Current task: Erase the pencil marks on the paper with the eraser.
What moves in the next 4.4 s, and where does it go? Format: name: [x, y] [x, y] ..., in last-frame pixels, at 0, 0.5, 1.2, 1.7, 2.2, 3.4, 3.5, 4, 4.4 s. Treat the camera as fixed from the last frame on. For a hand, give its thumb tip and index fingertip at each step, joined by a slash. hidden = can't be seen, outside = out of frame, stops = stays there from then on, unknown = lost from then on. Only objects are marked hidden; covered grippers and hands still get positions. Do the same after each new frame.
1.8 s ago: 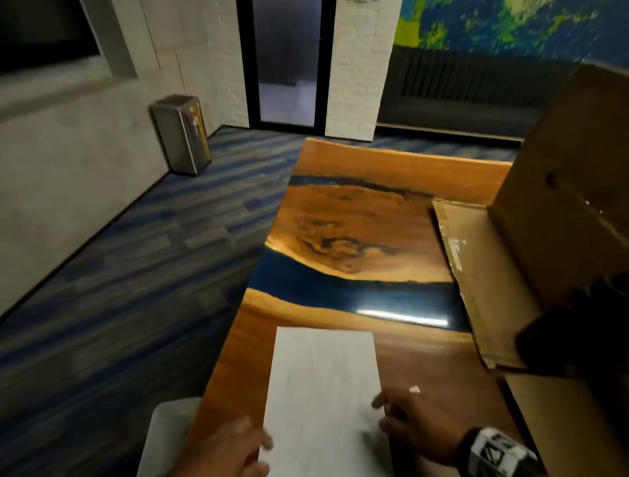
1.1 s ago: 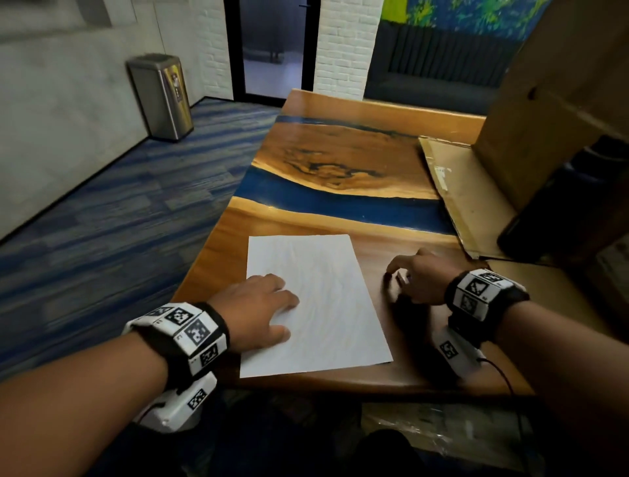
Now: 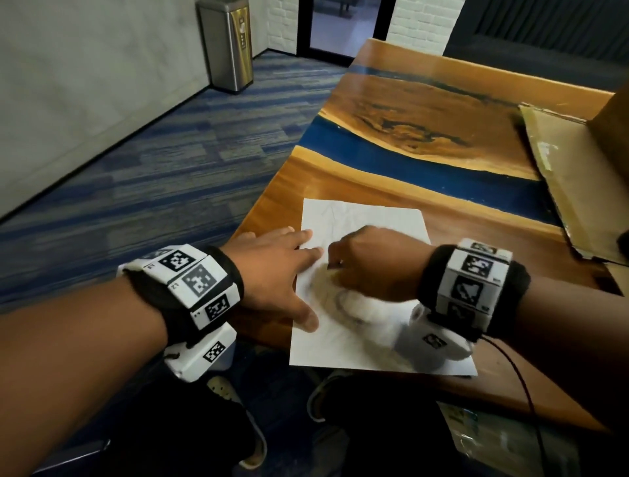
small white eraser with dark sleeve: hidden [337, 238] [340, 233] [353, 226] [330, 258] [344, 253] [345, 247] [333, 272] [322, 295]
white paper sheet with pencil marks: [371, 280] [371, 280] [371, 280] [371, 280] [371, 280] [371, 280] [371, 280] [372, 264] [371, 264]
right hand: [332, 272]/[334, 267] [333, 244]/[337, 242] [339, 240]/[345, 239] [353, 231]/[357, 227] [330, 253]/[330, 252] [341, 255]/[341, 253] [345, 252]/[345, 248] [342, 260]/[341, 258] [324, 297]/[321, 293]

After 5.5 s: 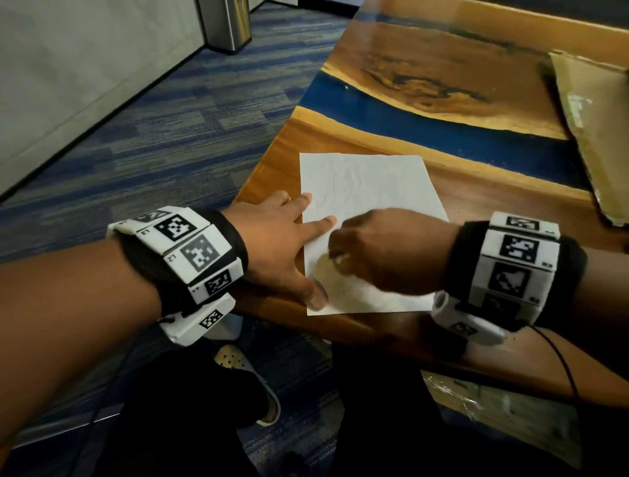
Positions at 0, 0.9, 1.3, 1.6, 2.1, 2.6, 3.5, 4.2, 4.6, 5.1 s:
small white eraser with dark sleeve: [339, 260] [337, 264] [364, 229] [331, 271] [333, 278] [360, 236] [363, 237] [366, 238] [328, 267] [331, 230]
white paper sheet with pencil marks: [374, 230] [375, 231] [369, 229] [368, 224] [366, 223] [367, 223] [373, 222] [358, 221] [336, 217] [324, 213]
left hand: [325, 305]/[334, 216] [325, 305]/[335, 216] [324, 312]/[334, 220] [327, 310]/[332, 216] [324, 312]/[331, 215] [323, 313]/[335, 217] [324, 315]/[343, 222] [319, 308]/[328, 222] [310, 305]/[319, 220] [296, 299]/[311, 218]
right hand: [335, 259]/[330, 251] [340, 266]/[337, 256] [365, 234]/[377, 226] [335, 271]/[333, 261] [337, 281]/[336, 270] [363, 236]/[353, 227] [363, 242]/[350, 232] [370, 239]/[361, 232] [331, 272]/[323, 263] [330, 233]/[323, 230]

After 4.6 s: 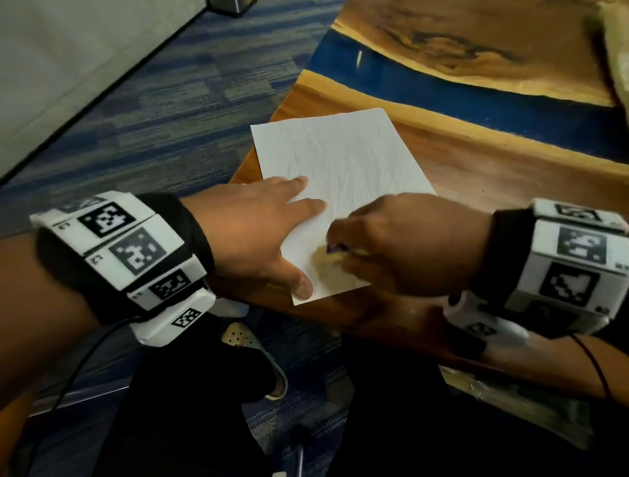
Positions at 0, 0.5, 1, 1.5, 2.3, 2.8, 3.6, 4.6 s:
small white eraser with dark sleeve: [334, 253] [338, 210] [318, 250] [318, 263] [353, 213] [325, 266] [353, 227] [347, 230]
white paper sheet with pencil marks: [344, 197] [331, 192] [329, 193] [329, 194] [332, 195] [332, 193] [331, 198] [330, 199]
left hand: [313, 294]/[325, 200] [298, 287]/[317, 197] [296, 291]/[321, 200] [295, 291]/[324, 202] [295, 291]/[327, 199] [297, 291]/[329, 198] [310, 289]/[334, 204] [306, 294]/[335, 206]
right hand: [337, 259]/[329, 247] [337, 215]/[330, 211] [321, 250]/[310, 243] [326, 265]/[308, 252] [356, 215]/[351, 208] [334, 270]/[317, 258] [354, 230]/[349, 223] [349, 228]/[340, 217]

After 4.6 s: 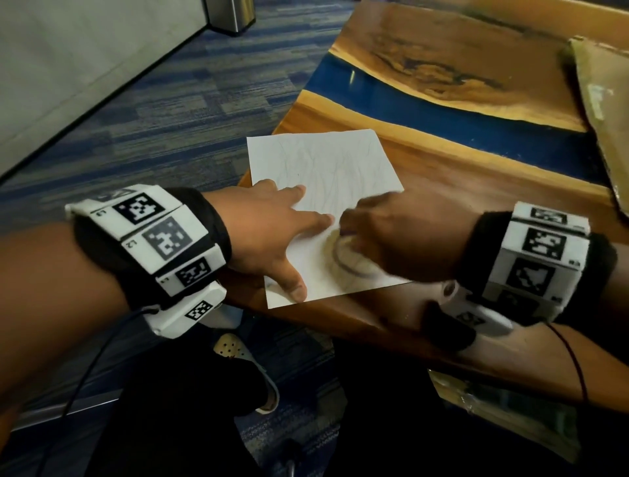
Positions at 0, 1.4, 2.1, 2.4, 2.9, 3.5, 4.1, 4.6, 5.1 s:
small white eraser with dark sleeve: [345, 240] [344, 252] [357, 231] [352, 223] [318, 251] [313, 233] [326, 232] [360, 209] [361, 219]
left hand: [306, 299]/[333, 217] [307, 298]/[337, 216] [308, 297]/[339, 216] [308, 297]/[337, 215] [301, 301]/[319, 207] [300, 300]/[308, 202] [300, 299]/[313, 200] [315, 291]/[326, 210] [315, 295]/[336, 212]
right hand: [347, 237]/[339, 227] [347, 252]/[335, 246] [359, 235]/[351, 227] [355, 226]/[350, 223] [319, 253]/[318, 245] [319, 231]/[316, 224] [332, 228]/[325, 223] [362, 209]/[353, 202] [366, 220]/[350, 211]

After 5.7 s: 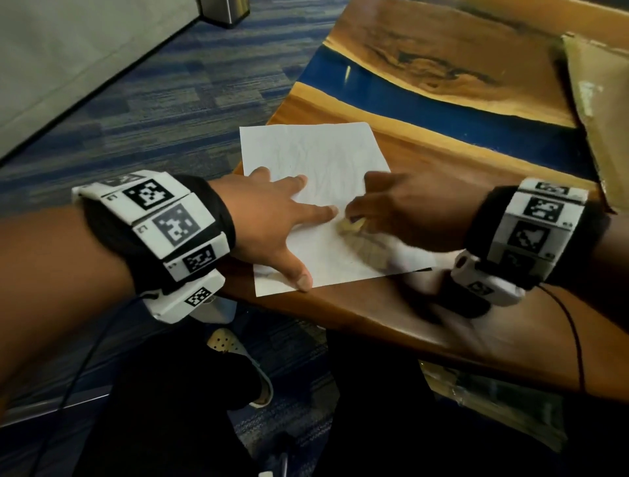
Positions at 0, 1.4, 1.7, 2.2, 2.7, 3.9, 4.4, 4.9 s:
small white eraser with dark sleeve: [353, 223] [330, 253] [336, 259] [361, 231] [370, 230] [331, 270] [359, 220] [343, 238]
white paper sheet with pencil marks: [321, 201] [307, 199] [308, 200] [308, 200] [310, 199] [310, 208] stops
left hand: [316, 287]/[338, 207] [305, 288]/[335, 215] [305, 290]/[334, 213] [306, 292]/[336, 212] [324, 281]/[338, 210] [311, 297]/[349, 219] [309, 295]/[342, 207] [309, 295]/[342, 209]
right hand: [362, 222]/[339, 214] [343, 255]/[316, 246] [350, 263]/[323, 250] [371, 233]/[346, 218] [377, 234]/[365, 216] [339, 273]/[323, 262] [363, 222]/[350, 213] [348, 238]/[332, 227]

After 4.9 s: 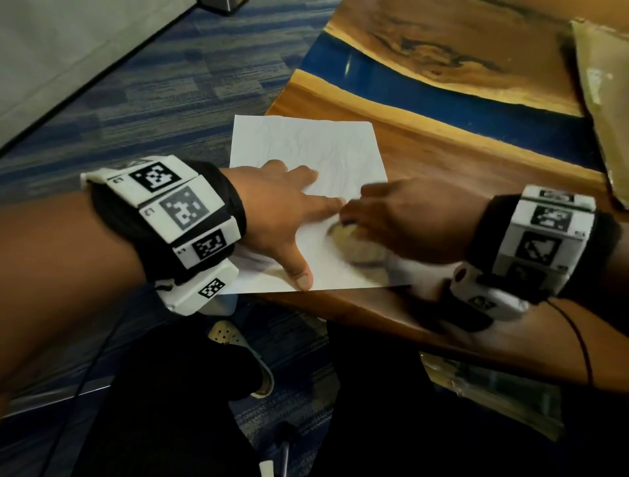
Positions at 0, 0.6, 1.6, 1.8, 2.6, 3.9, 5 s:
small white eraser with dark sleeve: [344, 229] [347, 255] [368, 208] [373, 202] [364, 241] [333, 265] [372, 239]
left hand: [309, 287]/[344, 200] [311, 288]/[348, 201] [311, 290]/[350, 202] [322, 286]/[352, 200] [326, 293]/[352, 206] [306, 294]/[344, 203] [306, 292]/[345, 202]
right hand: [350, 230]/[334, 218] [357, 262]/[331, 248] [371, 211]/[361, 201] [379, 202]/[368, 192] [379, 243]/[355, 229] [346, 276]/[327, 256] [384, 236]/[356, 223]

